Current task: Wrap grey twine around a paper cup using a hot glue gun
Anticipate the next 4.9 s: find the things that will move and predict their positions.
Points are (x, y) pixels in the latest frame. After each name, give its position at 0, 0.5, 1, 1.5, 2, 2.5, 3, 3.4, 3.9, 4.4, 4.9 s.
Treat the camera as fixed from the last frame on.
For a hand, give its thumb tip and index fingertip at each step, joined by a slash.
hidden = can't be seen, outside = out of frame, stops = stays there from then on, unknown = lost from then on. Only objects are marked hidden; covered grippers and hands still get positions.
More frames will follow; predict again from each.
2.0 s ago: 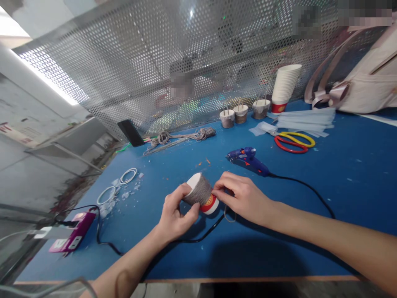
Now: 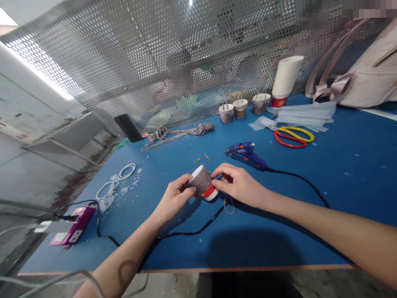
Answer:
red and white paper cup wrapped in twine: (204, 183) (203, 186) (203, 186) (202, 184) (200, 182) (191, 171) (192, 170) (193, 171) (196, 173) stops
blue hot glue gun: (246, 154) (246, 154) (246, 154) (246, 154) (246, 154) (246, 154) (246, 154) (242, 151) (234, 184) (234, 191) (235, 190)
grey twine strand: (225, 204) (223, 204) (224, 204) (223, 204) (223, 202) (214, 211) (207, 218) stops
left hand: (194, 189)/(198, 191) (200, 190)/(199, 194) (203, 194)/(199, 194) (204, 195)/(198, 198) (201, 191)/(197, 194) (197, 185)/(197, 175) (196, 183)/(196, 177) (197, 184)/(197, 178) (199, 185)/(198, 177) stops
right hand: (213, 183)/(212, 182) (213, 188)/(214, 193) (213, 190)/(217, 191) (212, 188)/(217, 189) (216, 184)/(216, 187) unknown

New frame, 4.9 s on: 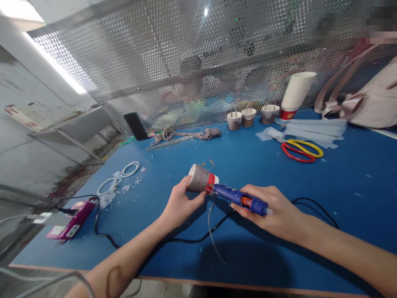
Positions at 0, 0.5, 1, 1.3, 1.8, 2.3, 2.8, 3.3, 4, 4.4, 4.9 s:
red and white paper cup wrapped in twine: (202, 179) (203, 181) (205, 183) (203, 183) (203, 184) (203, 182) (201, 179) (202, 178) (201, 182) (202, 184) (206, 189)
blue hot glue gun: (241, 199) (245, 191) (249, 185) (250, 187) (248, 191) (241, 206) (249, 158) (251, 167) stops
grey twine strand: (210, 228) (209, 228) (209, 230) (209, 230) (210, 230) (210, 231) (209, 228) (210, 228) (247, 231) (231, 228) (240, 236)
left hand: (205, 192)/(203, 186) (204, 194)/(206, 188) (204, 197)/(207, 192) (202, 198)/(205, 193) (202, 197)/(206, 193) (205, 194)/(206, 189) (204, 190)/(205, 183) (204, 191)/(205, 183) (203, 195)/(200, 192) (205, 198)/(202, 196) (210, 201)/(207, 193)
right hand: (236, 207)/(241, 207) (237, 200)/(248, 204) (239, 194)/(249, 200) (241, 197)/(250, 203) (238, 201)/(250, 207) (235, 214)/(249, 216) (243, 163)/(243, 170) (260, 159)/(260, 154) (218, 198)/(220, 197) (224, 205)/(219, 198) (219, 198)/(217, 202)

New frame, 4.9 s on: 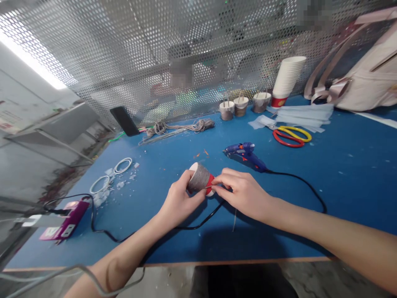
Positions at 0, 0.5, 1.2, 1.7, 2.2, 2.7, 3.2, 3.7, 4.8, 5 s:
grey twine strand: (235, 219) (235, 219) (237, 219) (238, 215) (240, 214) (241, 211) (243, 207) (244, 208) (244, 212) (244, 212)
left hand: (205, 189)/(202, 183) (207, 193)/(205, 188) (204, 193)/(202, 189) (202, 193)/(200, 191) (202, 193)/(199, 192) (200, 194)/(198, 192) (199, 195)/(196, 192) (195, 180)/(202, 175) (202, 189)/(205, 170) (202, 189)/(205, 171)
right hand: (214, 186)/(212, 190) (215, 187)/(215, 192) (215, 187)/(216, 191) (216, 185)/(217, 190) (215, 185)/(217, 190) (217, 183)/(218, 188) (214, 185)/(217, 183) (213, 183)/(213, 173) (214, 188)/(216, 195) (213, 187)/(215, 195)

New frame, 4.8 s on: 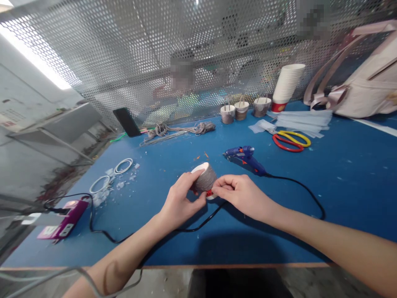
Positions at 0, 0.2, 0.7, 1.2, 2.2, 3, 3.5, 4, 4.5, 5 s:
red and white paper cup wrapped in twine: (204, 180) (204, 180) (205, 180) (205, 182) (204, 184) (203, 184) (198, 173) (189, 168) (191, 169) (194, 172)
blue hot glue gun: (244, 157) (244, 157) (244, 157) (244, 157) (244, 157) (244, 157) (244, 157) (244, 157) (239, 157) (230, 173)
grey twine strand: (243, 215) (243, 215) (241, 210) (242, 209) (216, 189) (213, 189) (204, 213) (214, 191) stops
left hand: (202, 191)/(205, 172) (202, 191)/(205, 173) (202, 193)/(206, 173) (202, 191)/(204, 175) (205, 193)/(200, 182) (205, 193)/(195, 190) (198, 183)/(190, 183) (190, 174)/(186, 176) (193, 175)/(188, 178) (198, 178)/(194, 177)
right hand: (213, 190)/(215, 197) (212, 189)/(215, 197) (214, 186)/(215, 193) (215, 183)/(217, 190) (215, 187)/(216, 192) (214, 186)/(219, 194) (213, 270)/(205, 268) (262, 157)/(261, 153) (240, 163)/(238, 159) (227, 177)/(232, 183)

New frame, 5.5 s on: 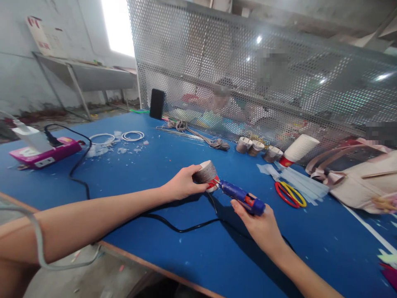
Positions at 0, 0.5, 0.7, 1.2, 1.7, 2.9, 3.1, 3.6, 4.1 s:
blue hot glue gun: (243, 198) (240, 202) (237, 206) (239, 205) (245, 203) (251, 200) (252, 196) (253, 194) (260, 183)
right hand: (233, 202)/(235, 209) (231, 207)/(234, 213) (229, 210)/(232, 214) (231, 210)/(233, 213) (235, 208)/(239, 214) (241, 204)/(252, 218) (243, 200)/(254, 215) (245, 196)/(255, 212) (253, 182)/(248, 194)

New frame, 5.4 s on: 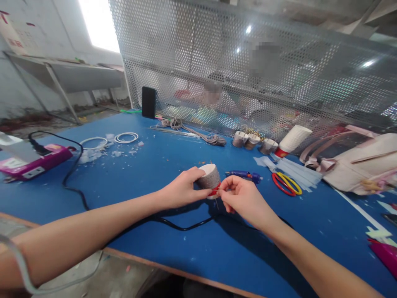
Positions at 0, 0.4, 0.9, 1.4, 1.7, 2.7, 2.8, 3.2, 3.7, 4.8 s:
red and white paper cup wrapped in twine: (209, 180) (210, 179) (210, 181) (210, 183) (209, 184) (210, 186) (210, 186) (211, 186) (211, 188) (214, 178)
grey twine strand: (218, 198) (218, 199) (218, 200) (219, 202) (218, 203) (220, 202) (220, 202) (222, 199) (223, 198) (223, 185)
left hand: (211, 191)/(204, 189) (213, 191)/(205, 188) (210, 192)/(203, 190) (211, 192)/(202, 190) (211, 194)/(201, 191) (211, 193)/(203, 192) (211, 193)/(204, 192) (210, 193)/(204, 192) (209, 193)/(205, 193) (207, 181)/(208, 184)
right hand: (221, 194)/(221, 194) (222, 192)/(221, 195) (222, 189)/(223, 195) (222, 190)/(224, 196) (221, 190)/(223, 196) (223, 189)/(224, 195) stops

